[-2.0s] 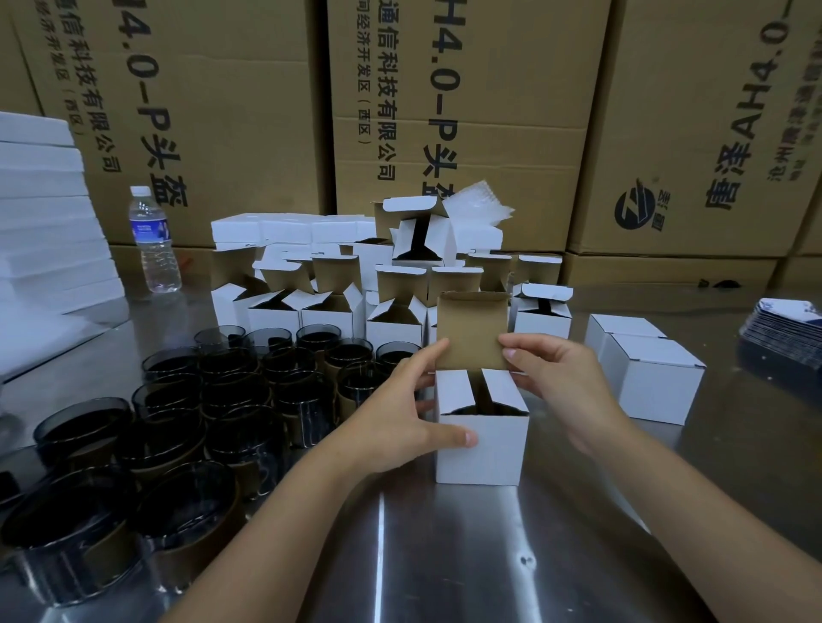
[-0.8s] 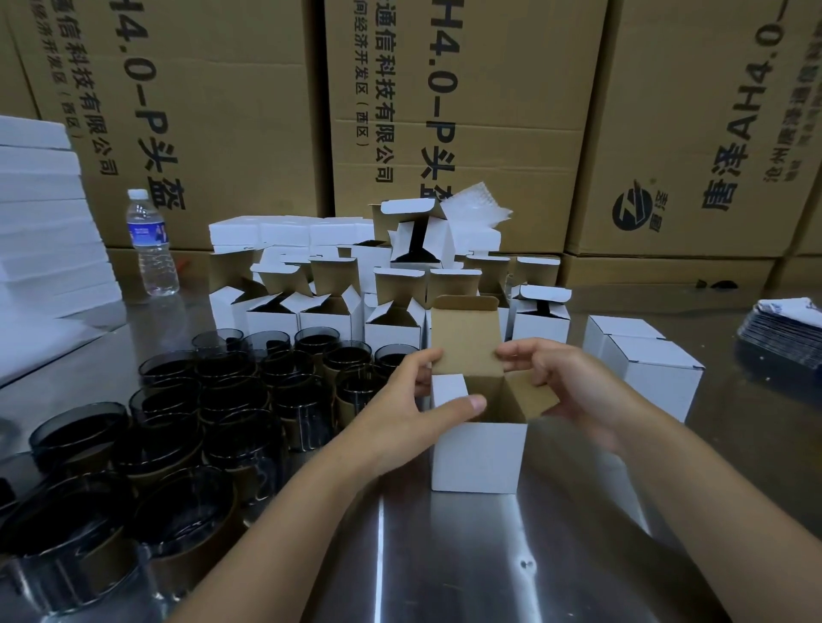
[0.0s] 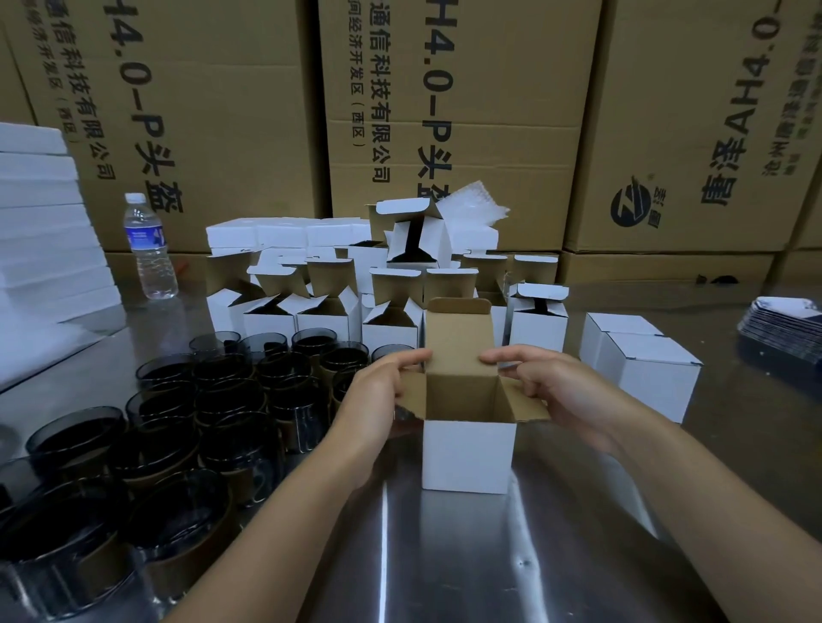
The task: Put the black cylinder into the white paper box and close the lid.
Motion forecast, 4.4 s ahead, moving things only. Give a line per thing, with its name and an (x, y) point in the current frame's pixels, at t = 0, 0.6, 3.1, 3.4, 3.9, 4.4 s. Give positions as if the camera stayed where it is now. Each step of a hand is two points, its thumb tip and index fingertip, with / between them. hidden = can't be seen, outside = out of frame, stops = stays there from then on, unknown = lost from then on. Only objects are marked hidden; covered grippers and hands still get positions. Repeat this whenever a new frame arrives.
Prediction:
black glass cup with brown sleeve: (181, 534) (181, 534) (370, 321) (447, 328) (466, 379) (461, 399)
left hand: (392, 395)/(435, 355) (408, 372)/(441, 356) (484, 438)/(447, 361) stops
right hand: (526, 392)/(474, 363) (519, 365)/(471, 361) (405, 335)/(394, 328) (468, 335)/(458, 324) (464, 385)/(449, 376) (464, 390)/(452, 409)

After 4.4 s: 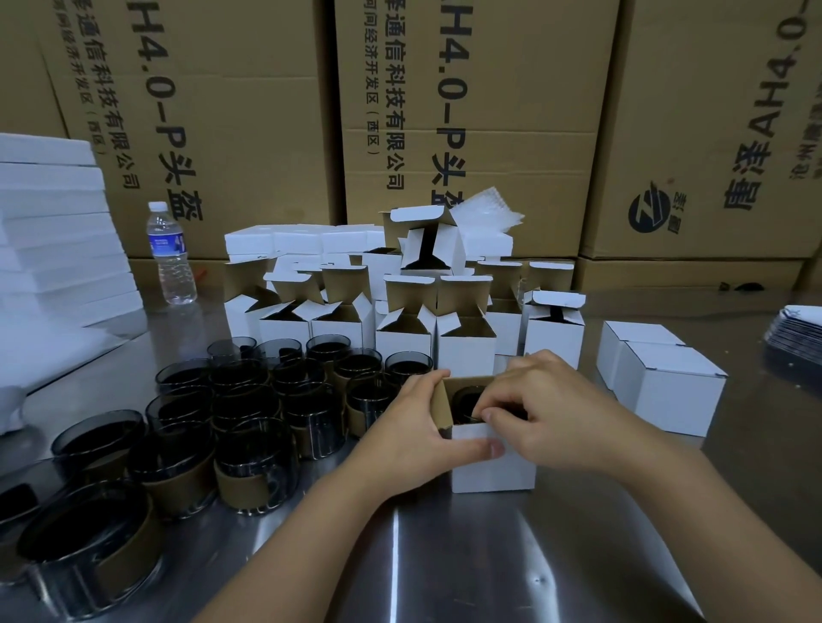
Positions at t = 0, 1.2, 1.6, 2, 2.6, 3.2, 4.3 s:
left hand: (504, 447)/(454, 358) (498, 442)/(459, 356) (421, 337)/(442, 342) (405, 398)/(413, 352) (468, 394)/(437, 364) (465, 393)/(454, 362) (458, 390)/(462, 371)
right hand: (478, 400)/(466, 419) (514, 394)/(499, 393) (511, 398)/(499, 395) (510, 396)/(495, 391) (510, 398)/(489, 395) (510, 396)/(483, 369) (518, 389)/(491, 384)

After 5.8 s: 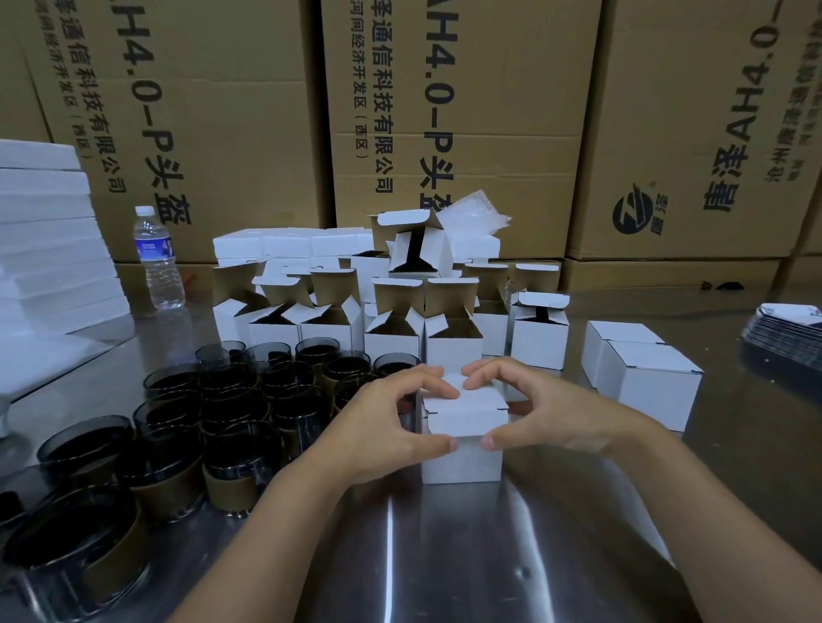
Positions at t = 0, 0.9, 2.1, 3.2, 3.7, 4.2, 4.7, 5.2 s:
white paper box: (462, 430) (464, 434) (463, 434) (481, 416) (613, 427) (644, 408) (627, 376) (634, 377)
left hand: (455, 444)/(461, 396) (454, 408)/(457, 381) (437, 402)/(459, 397) (448, 399)/(454, 368) (454, 410)/(456, 367) (455, 416)/(459, 376) (463, 422)/(470, 384) (467, 428)/(477, 394)
right hand: (474, 446)/(459, 388) (472, 412)/(449, 379) (474, 399)/(454, 398) (447, 414)/(482, 382) (594, 413)/(622, 391) (623, 386)/(657, 375) (606, 354)/(643, 351) (455, 375)/(456, 325)

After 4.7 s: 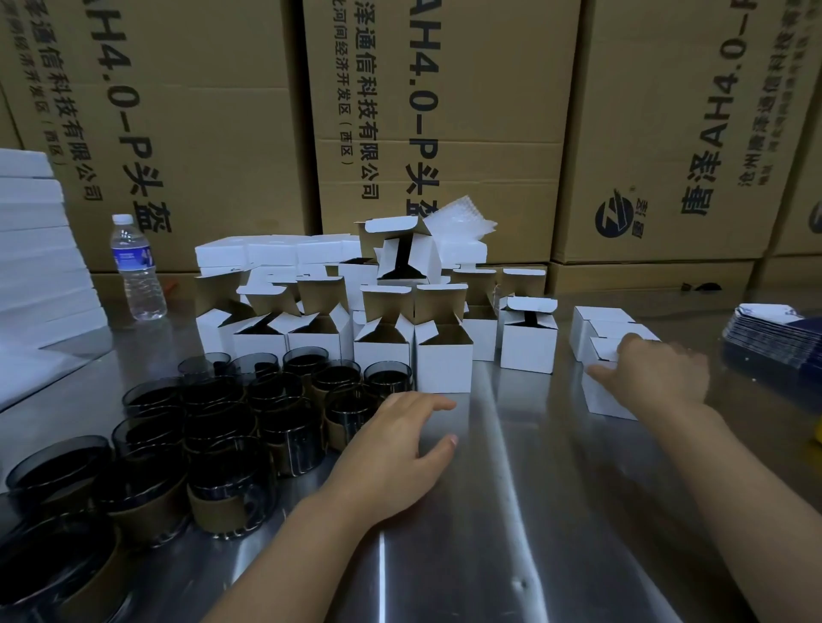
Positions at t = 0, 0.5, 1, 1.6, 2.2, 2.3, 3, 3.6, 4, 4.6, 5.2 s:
white paper box: (443, 352) (443, 352) (461, 370) (458, 384) (444, 395) (455, 410) (454, 439) (450, 447) (456, 446) (472, 450) (474, 453)
left hand: (456, 431)/(462, 392) (460, 437)/(469, 402) (451, 428)/(459, 392) (445, 419)/(447, 369) (440, 417)/(439, 366) (445, 415)/(441, 361) (457, 416)/(449, 365) (437, 412)/(453, 389) (392, 385)/(410, 378) (407, 393)/(434, 354) (468, 397)/(437, 363)
right hand: (594, 358)/(630, 354) (446, 383)/(445, 332) (492, 364)/(493, 343) (467, 387)/(499, 345) (471, 356)/(470, 345) (494, 340)/(491, 360) (450, 364)/(472, 350) (490, 378)/(454, 346) (499, 383)/(461, 342) (526, 411)/(467, 374) (522, 428)/(462, 393)

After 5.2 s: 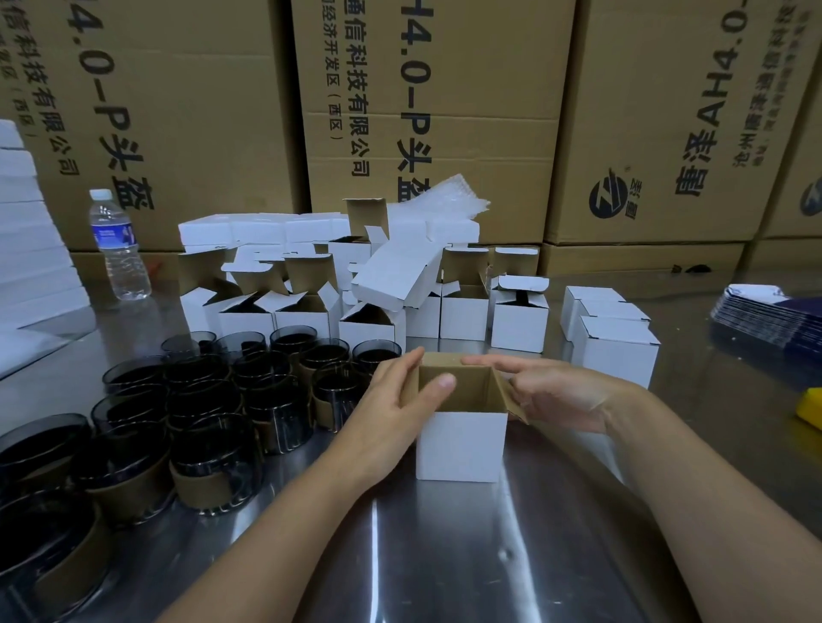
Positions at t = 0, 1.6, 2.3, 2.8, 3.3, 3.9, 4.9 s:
black glass cup with brown sleeve: (217, 464) (217, 464) (235, 472) (417, 331) (448, 363) (455, 371) (447, 392)
left hand: (457, 372)/(426, 340) (485, 439)/(460, 363) (484, 437)/(461, 370) (486, 436)/(446, 362) (479, 438)/(437, 358) (480, 439)/(436, 357) (479, 435)/(427, 353)
right hand: (511, 404)/(452, 370) (244, 476)/(180, 414) (218, 466)/(232, 455) (428, 342)/(427, 325) (464, 373)/(464, 367) (471, 375)/(474, 372) (458, 392)/(483, 413)

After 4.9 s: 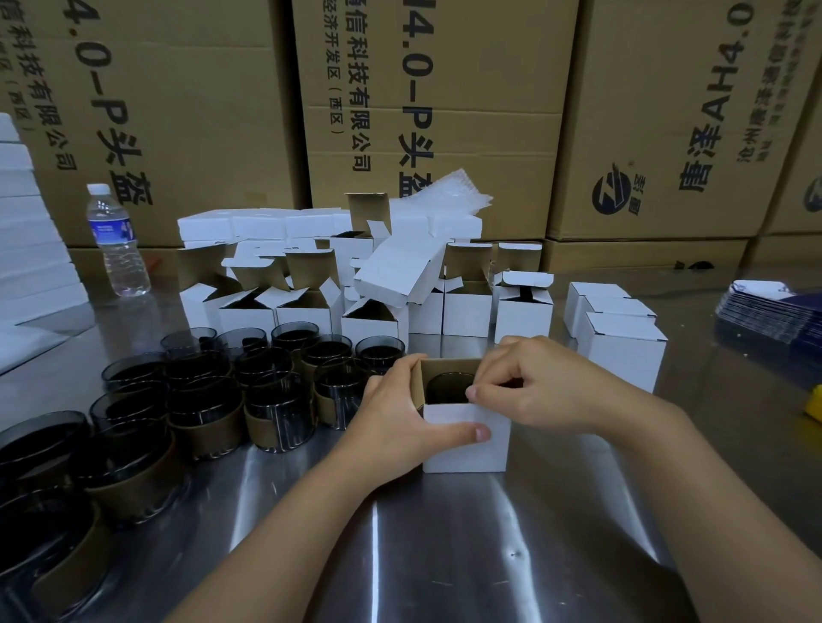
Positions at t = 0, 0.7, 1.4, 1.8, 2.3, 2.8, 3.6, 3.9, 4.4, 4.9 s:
left hand: (485, 432)/(431, 349) (482, 429)/(430, 353) (479, 422)/(429, 327) (378, 351)/(400, 335) (384, 395)/(405, 339) (434, 378)/(432, 354) (433, 375)/(439, 354) (415, 375)/(437, 358) (428, 375)/(458, 379) (457, 410)/(459, 378)
right hand: (464, 389)/(490, 410) (504, 379)/(491, 398) (474, 375)/(459, 371) (477, 373)/(458, 369) (480, 373)/(454, 366) (475, 372)/(456, 344) (481, 369)/(465, 358) (484, 346)/(464, 363) (475, 369)/(466, 372) (481, 427)/(466, 373)

